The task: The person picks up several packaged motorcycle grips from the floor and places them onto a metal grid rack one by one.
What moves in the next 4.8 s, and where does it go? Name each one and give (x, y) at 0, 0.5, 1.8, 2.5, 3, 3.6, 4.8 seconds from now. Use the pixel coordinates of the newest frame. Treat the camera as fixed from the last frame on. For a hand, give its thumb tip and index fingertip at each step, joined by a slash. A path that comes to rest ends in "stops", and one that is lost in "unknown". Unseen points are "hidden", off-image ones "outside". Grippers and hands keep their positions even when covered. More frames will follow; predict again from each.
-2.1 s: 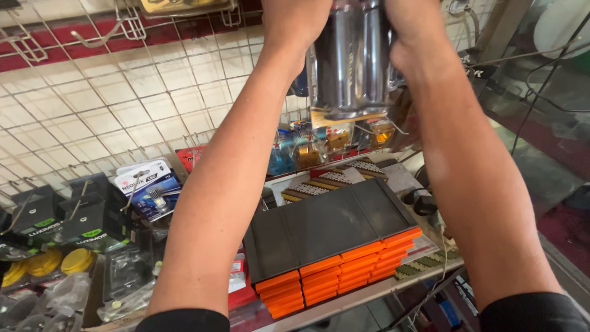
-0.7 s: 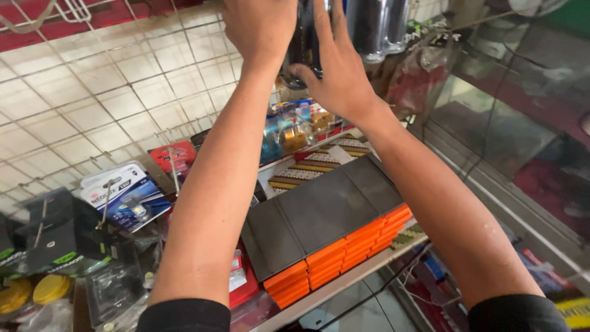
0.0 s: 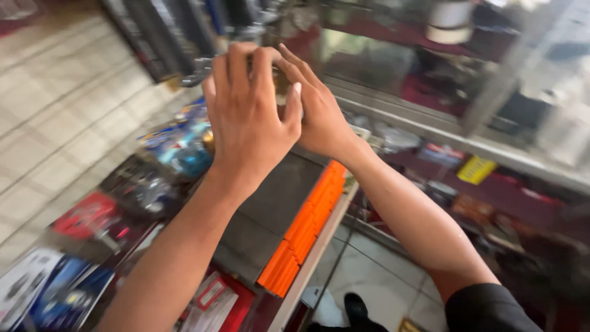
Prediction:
left hand: (296, 89)/(274, 55) (432, 161)/(447, 112) (520, 316)/(536, 298) (439, 312)/(448, 300) (423, 327)/(418, 310) (412, 320)/(400, 312) (404, 305)/(412, 308)
right hand: (275, 110)/(277, 55) (450, 170)/(476, 131) outside/(560, 327) (460, 315)/(471, 310) (437, 324)/(448, 320) (424, 327)/outside (448, 324)/(444, 323)

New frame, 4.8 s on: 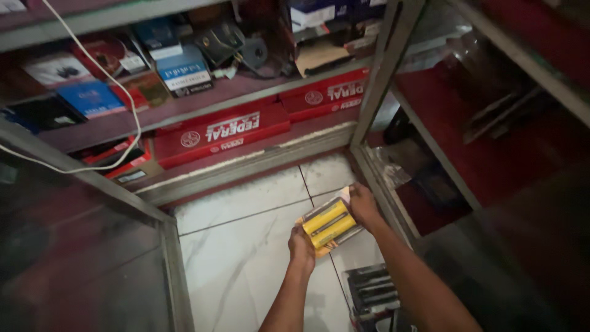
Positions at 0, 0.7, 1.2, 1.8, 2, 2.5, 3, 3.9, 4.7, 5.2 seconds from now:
yellow grips pack: (329, 223) (315, 225) (292, 230) (271, 235) (213, 174) hidden hidden hidden hidden hidden
left hand: (297, 224)/(308, 215) (280, 210)/(294, 199) (262, 211)/(277, 194) (274, 200)/(285, 184) (262, 186)/(272, 167) (175, 162)/(210, 138) unknown
right hand: (351, 188)/(347, 192) (338, 158)/(331, 170) (329, 161)/(322, 169) (351, 151)/(348, 155) (324, 132)/(319, 136) outside unknown

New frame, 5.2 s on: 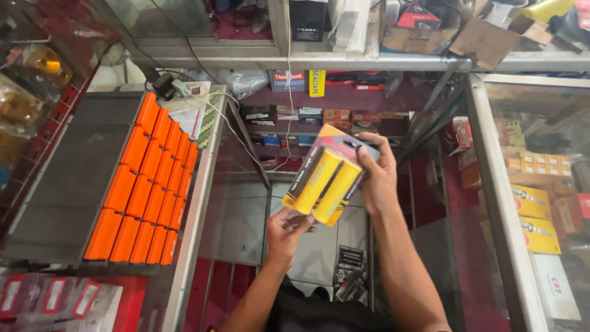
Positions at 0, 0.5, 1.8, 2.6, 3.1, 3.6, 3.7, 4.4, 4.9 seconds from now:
yellow grips pack: (327, 178) (311, 156) (173, 80) outside outside outside outside outside outside
left hand: (311, 218)/(311, 210) (299, 196)/(298, 188) (177, 97)/(167, 90) outside unknown
right hand: (357, 151)/(360, 137) (353, 125)/(344, 109) (178, 73)/(175, 56) outside outside outside outside outside outside

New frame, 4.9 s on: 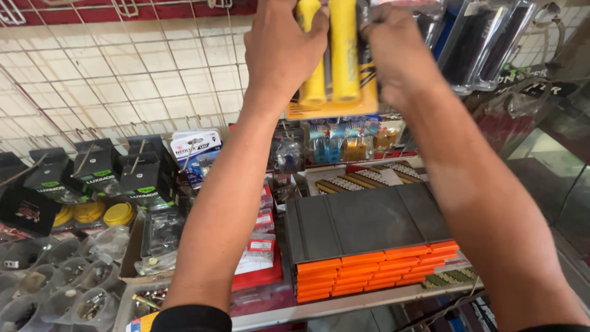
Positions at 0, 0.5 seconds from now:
left hand: (323, 16)/outside (318, 26)/outside
right hand: (359, 24)/(349, 19) (333, 52)/(373, 8)

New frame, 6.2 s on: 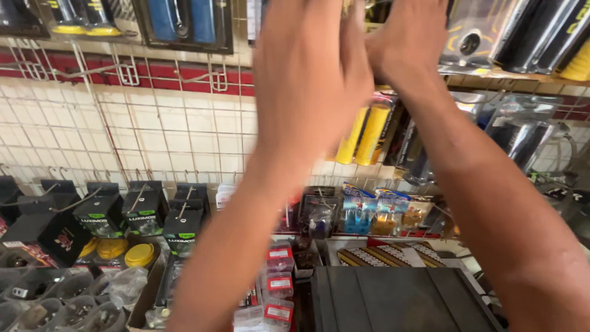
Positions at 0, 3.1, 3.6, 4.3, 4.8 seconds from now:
right hand: (344, 25)/outside (363, 161)/(356, 119) (363, 159)/(358, 117) (436, 236)/(445, 193) outside

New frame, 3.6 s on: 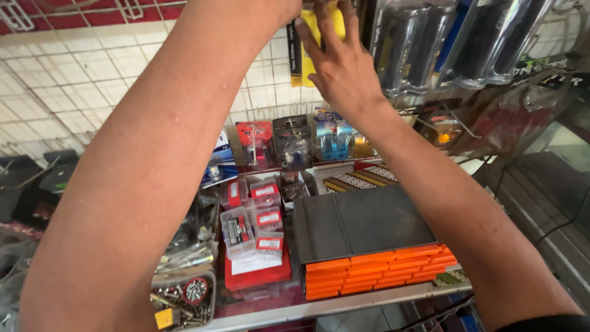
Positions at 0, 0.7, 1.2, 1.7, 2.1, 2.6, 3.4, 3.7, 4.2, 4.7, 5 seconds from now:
right hand: (317, 77)/(299, 20) (392, 155)/(399, 104) (496, 331)/(522, 312) outside outside outside outside outside outside outside outside

